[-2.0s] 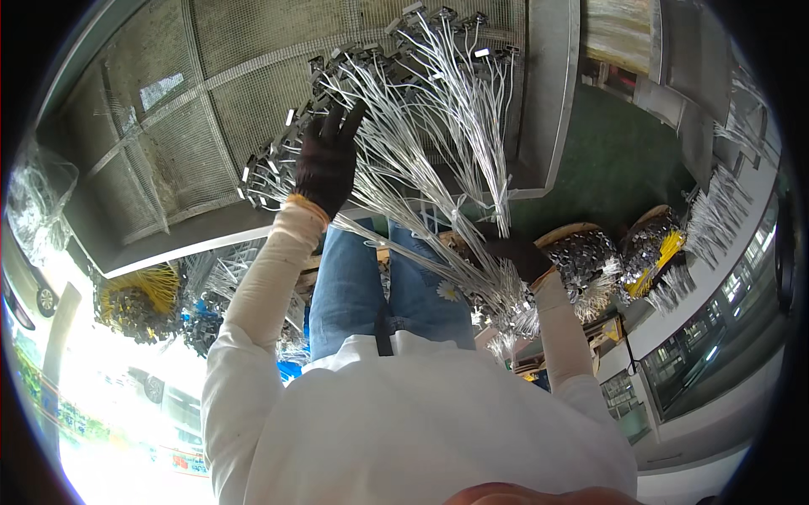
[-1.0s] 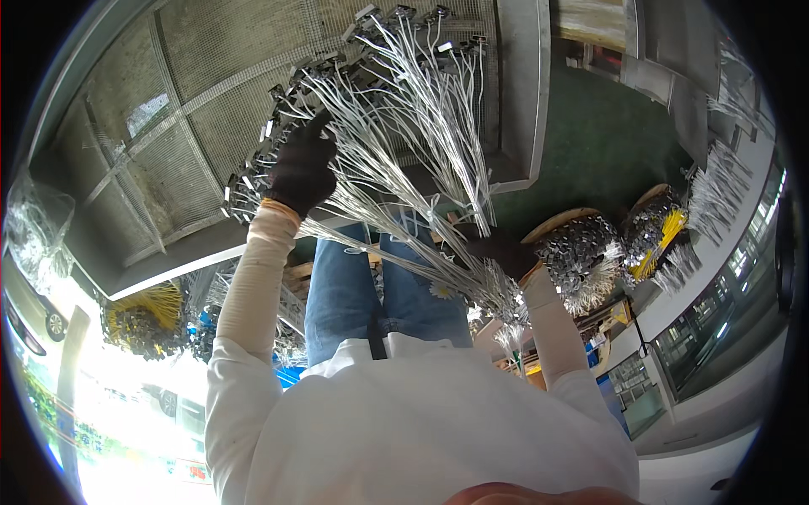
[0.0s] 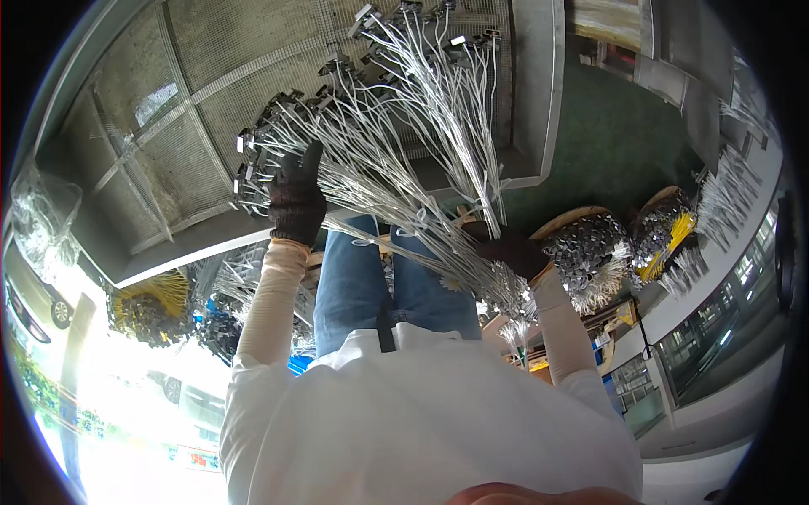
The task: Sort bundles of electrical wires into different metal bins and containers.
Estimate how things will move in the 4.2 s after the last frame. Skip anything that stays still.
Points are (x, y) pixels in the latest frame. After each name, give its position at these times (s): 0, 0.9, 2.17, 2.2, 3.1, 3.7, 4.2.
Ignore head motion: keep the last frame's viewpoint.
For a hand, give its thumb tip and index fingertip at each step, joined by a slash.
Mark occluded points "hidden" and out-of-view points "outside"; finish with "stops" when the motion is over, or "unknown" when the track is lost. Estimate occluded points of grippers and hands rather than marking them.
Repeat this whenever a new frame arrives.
large bundle of silver wires with metal ends: (360, 187) (360, 183) (365, 174) (365, 174) (346, 157) (329, 162) (338, 160)
left hand: (306, 185)/(316, 145) (305, 191)/(310, 146) (303, 180)/(316, 139) (303, 179)/(315, 138) (387, 221)/(405, 198) (386, 238)/(396, 209) (386, 273)/(404, 215)
right hand: (476, 253)/(465, 228) (470, 260)/(467, 230) (468, 259)/(465, 228) (468, 258)/(465, 227) (455, 263)/(453, 237) (449, 265)/(447, 246) (426, 254)/(427, 232)

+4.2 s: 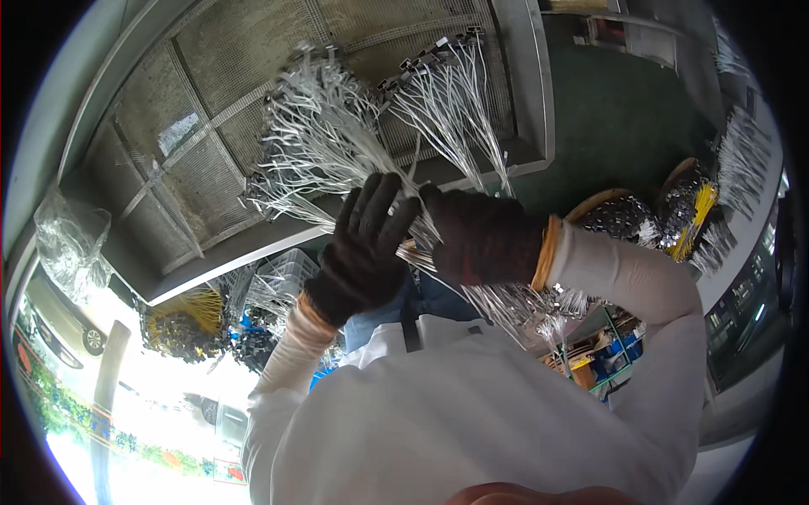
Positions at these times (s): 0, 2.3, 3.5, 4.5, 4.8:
large bundle of silver wires with metal ends: (344, 154) hidden (232, 116) (225, 129) (272, 105)
small bundle of silver wires with metal ends: (455, 116) (478, 132) (437, 100) (257, 99) (275, 76)
right hand: (436, 233)/(435, 212) (536, 238)/(498, 233) (512, 121)/(424, 136) (258, 109)/(245, 128) (160, 139)/(213, 120)

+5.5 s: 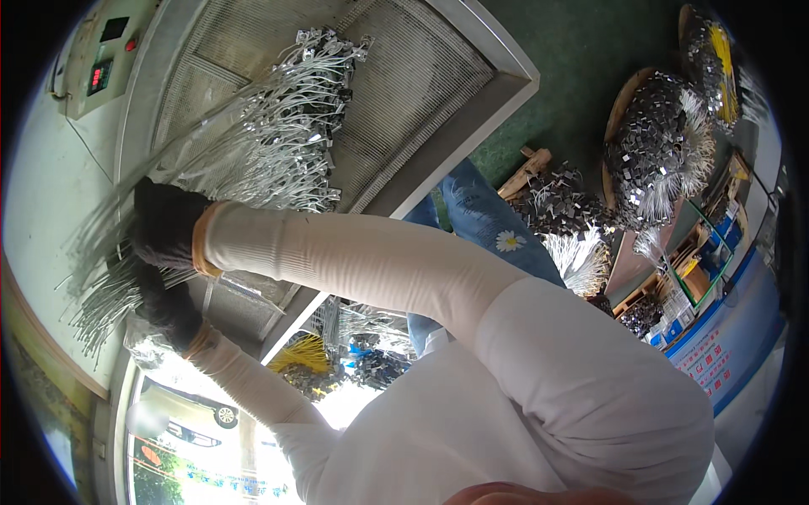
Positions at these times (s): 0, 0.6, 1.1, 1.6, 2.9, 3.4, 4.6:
large bundle of silver wires with metal ends: (240, 170) (243, 181) (238, 161) (245, 154) (308, 214) (740, 217) (748, 216)
left hand: (142, 266)/(131, 249) (153, 272)/(141, 251) (144, 266)/(115, 244) (175, 241)/(144, 231) unknown
right hand: (146, 236)/(145, 211) (184, 245)/(166, 205) (168, 239)/(149, 225) (172, 259)/(128, 248) (546, 306)/(545, 305) (507, 305)/(509, 304) (548, 276)/(544, 282)

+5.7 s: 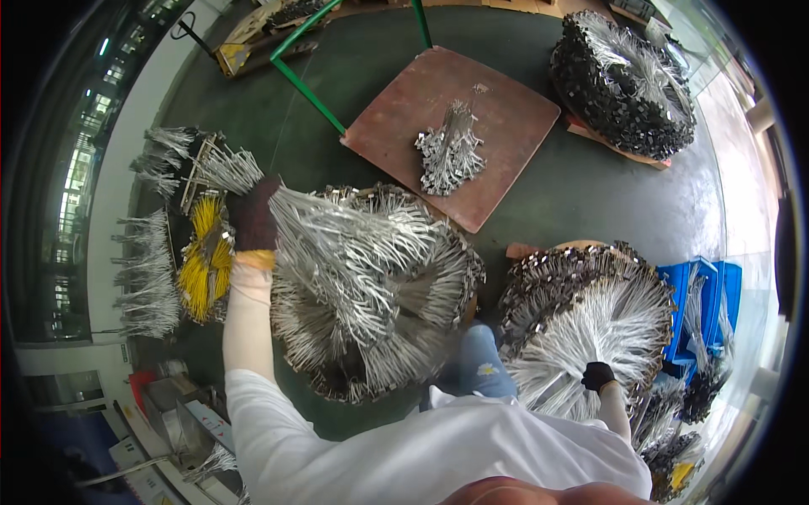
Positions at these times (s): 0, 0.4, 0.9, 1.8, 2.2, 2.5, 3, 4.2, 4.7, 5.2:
large bundle of silver wires with metal ends: (331, 240) (354, 118) (387, 102) (385, 128) (385, 128) (385, 128) hidden hidden hidden hidden
left hand: (273, 179)/(257, 164) (328, 78)/(307, 76) (375, 95)/(363, 94) (331, 353)/(331, 350) (346, 479)/(348, 478) (428, 495)/(431, 494) outside outside outside outside
right hand: (579, 381)/(586, 380) (597, 389)/(604, 387) (574, 429)/(579, 430) (574, 414)/(577, 408) (517, 321)/(514, 310) (390, 359)/(387, 350) (318, 446)/(317, 444) outside outside outside

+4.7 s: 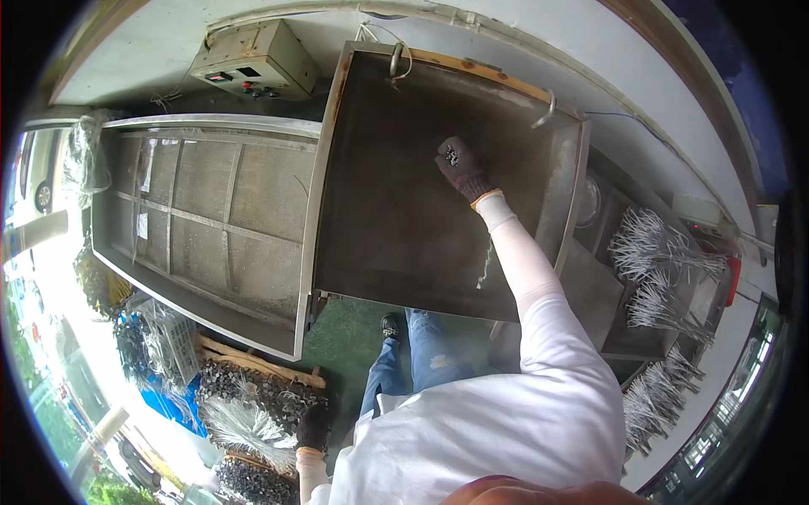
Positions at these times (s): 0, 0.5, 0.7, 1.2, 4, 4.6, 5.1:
tied bundle of silver wires: (451, 154) (446, 152) (443, 156) (475, 184) (207, 132) (169, 256) (168, 251)
left hand: (328, 412)/(324, 406) (335, 421)/(334, 415) (337, 417)/(337, 411) (334, 418)/(332, 410) (245, 391)/(249, 384) (274, 422)/(277, 418) (252, 416)/(257, 412)
right hand: (438, 161)/(445, 147) (427, 154)/(426, 145) (426, 152)/(425, 146) (483, 145)/(478, 133) unknown

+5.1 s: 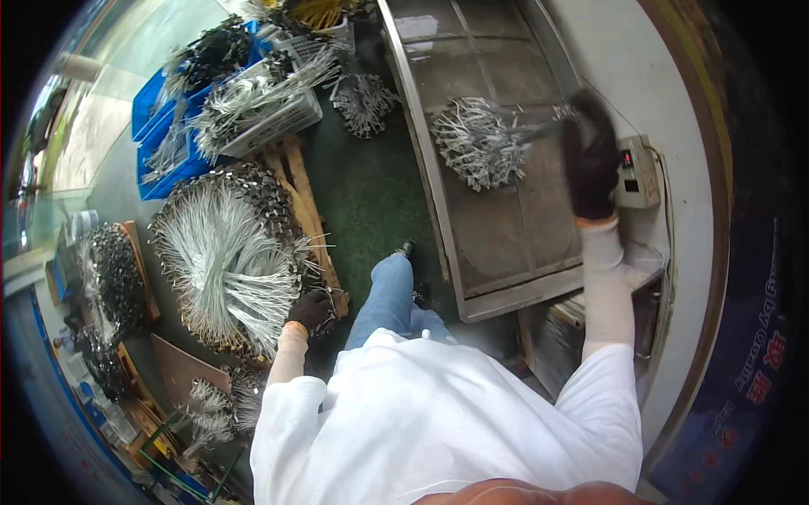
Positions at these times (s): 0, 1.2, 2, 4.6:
tied bundle of silver wires: (362, 98) (352, 84) (346, 125) (176, 293)
left hand: (329, 300)/(329, 297) (294, 230)/(297, 234) (310, 245)/(311, 244) unknown
right hand: (561, 121)/(577, 98) (355, 68)/(356, 64) (347, 116)/(347, 111) (339, 223)/(306, 209)

